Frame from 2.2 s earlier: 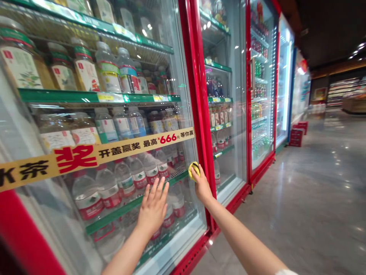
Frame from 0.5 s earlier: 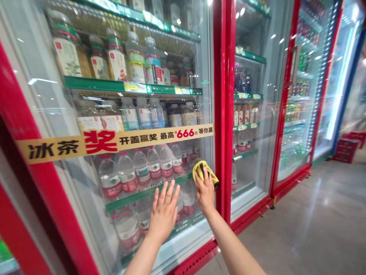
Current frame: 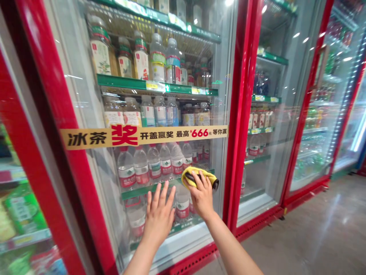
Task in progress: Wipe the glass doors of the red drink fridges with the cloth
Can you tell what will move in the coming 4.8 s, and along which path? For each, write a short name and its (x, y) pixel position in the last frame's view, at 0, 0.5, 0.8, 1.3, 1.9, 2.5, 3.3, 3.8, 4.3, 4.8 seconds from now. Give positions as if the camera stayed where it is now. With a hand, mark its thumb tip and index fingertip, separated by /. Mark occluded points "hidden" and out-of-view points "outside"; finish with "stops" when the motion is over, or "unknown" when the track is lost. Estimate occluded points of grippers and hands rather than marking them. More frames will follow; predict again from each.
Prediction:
yellow and black cleaning cloth: (200, 179) (192, 177) (195, 171) (181, 179) (149, 195) (128, 200) (125, 219) (133, 217) (144, 220) (167, 207)
left hand: (174, 207)/(175, 188) (163, 213)/(166, 194) (148, 215)/(150, 194) (126, 231)/(128, 207) (100, 254)/(102, 225) (98, 259)/(97, 231) outside/(71, 249) outside/(78, 248) (99, 246)/(89, 226) (134, 226)/(121, 213)
right hand: (193, 188)/(184, 181) (181, 188)/(174, 183) (184, 179)/(177, 169) (172, 190)/(159, 184) (135, 208)/(119, 202) (107, 219)/(101, 219) (106, 249)/(101, 248) (115, 241)/(106, 241) (128, 245)/(125, 242) (152, 219)/(150, 218)

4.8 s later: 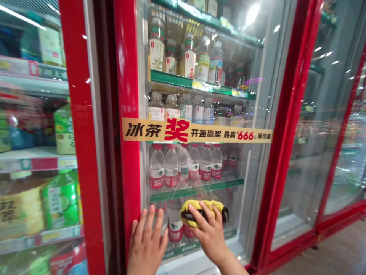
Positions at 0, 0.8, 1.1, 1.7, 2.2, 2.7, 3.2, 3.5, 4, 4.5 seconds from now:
yellow and black cleaning cloth: (204, 212) (253, 211) (259, 198) (257, 201) (278, 158) (274, 189) (269, 207) (263, 193) (255, 204) (243, 208)
left hand: (170, 230)/(162, 213) (219, 222)/(218, 208) (233, 225)/(237, 208) (234, 224)/(239, 209) (242, 227)/(244, 209) (241, 229)/(243, 211) (239, 231)/(243, 213) unknown
right hand: (189, 225)/(186, 224) (240, 215)/(244, 203) (250, 208)/(248, 192) (252, 208)/(246, 191) (281, 166)/(272, 157) (271, 194)/(262, 188) (268, 217)/(260, 201) (257, 204)/(263, 189) (245, 207)/(246, 193) (232, 215)/(230, 202)

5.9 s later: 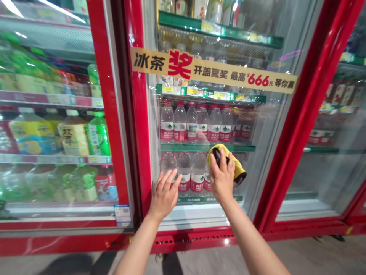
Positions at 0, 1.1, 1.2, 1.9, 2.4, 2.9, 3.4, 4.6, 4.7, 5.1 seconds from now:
yellow and black cleaning cloth: (226, 163) (183, 163) (180, 168) (164, 151) (165, 172) (168, 158) (190, 168) (230, 180) (231, 172) (242, 174)
left hand: (175, 188)/(182, 175) (150, 192)/(151, 176) (149, 192)/(149, 177) (147, 198)/(150, 183) (142, 209)/(144, 193) (139, 200)/(141, 184) (141, 194)/(140, 179) (200, 183)/(202, 168) (205, 183)/(206, 167) (215, 188)/(222, 173)
right hand: (212, 169)/(211, 156) (172, 170)/(159, 163) (167, 180)/(154, 177) (153, 162)/(138, 159) (153, 188)/(139, 183) (159, 165)/(149, 160) (182, 181)/(176, 176) (227, 187)/(221, 180) (227, 180)/(220, 175) (236, 182)/(231, 172)

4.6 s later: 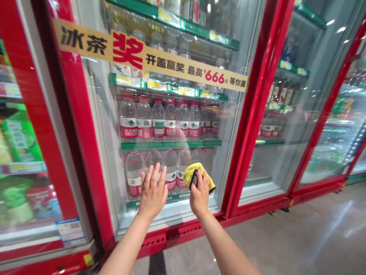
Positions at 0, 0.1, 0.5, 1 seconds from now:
yellow and black cleaning cloth: (198, 177) (199, 170) (209, 170) (223, 171)
left hand: (167, 184)/(166, 168) (172, 183)/(170, 168) (183, 188)/(188, 172) (193, 190)/(200, 175)
right hand: (196, 184)/(189, 178) (195, 178)/(189, 174) (205, 179)/(200, 170) (216, 180)/(216, 166)

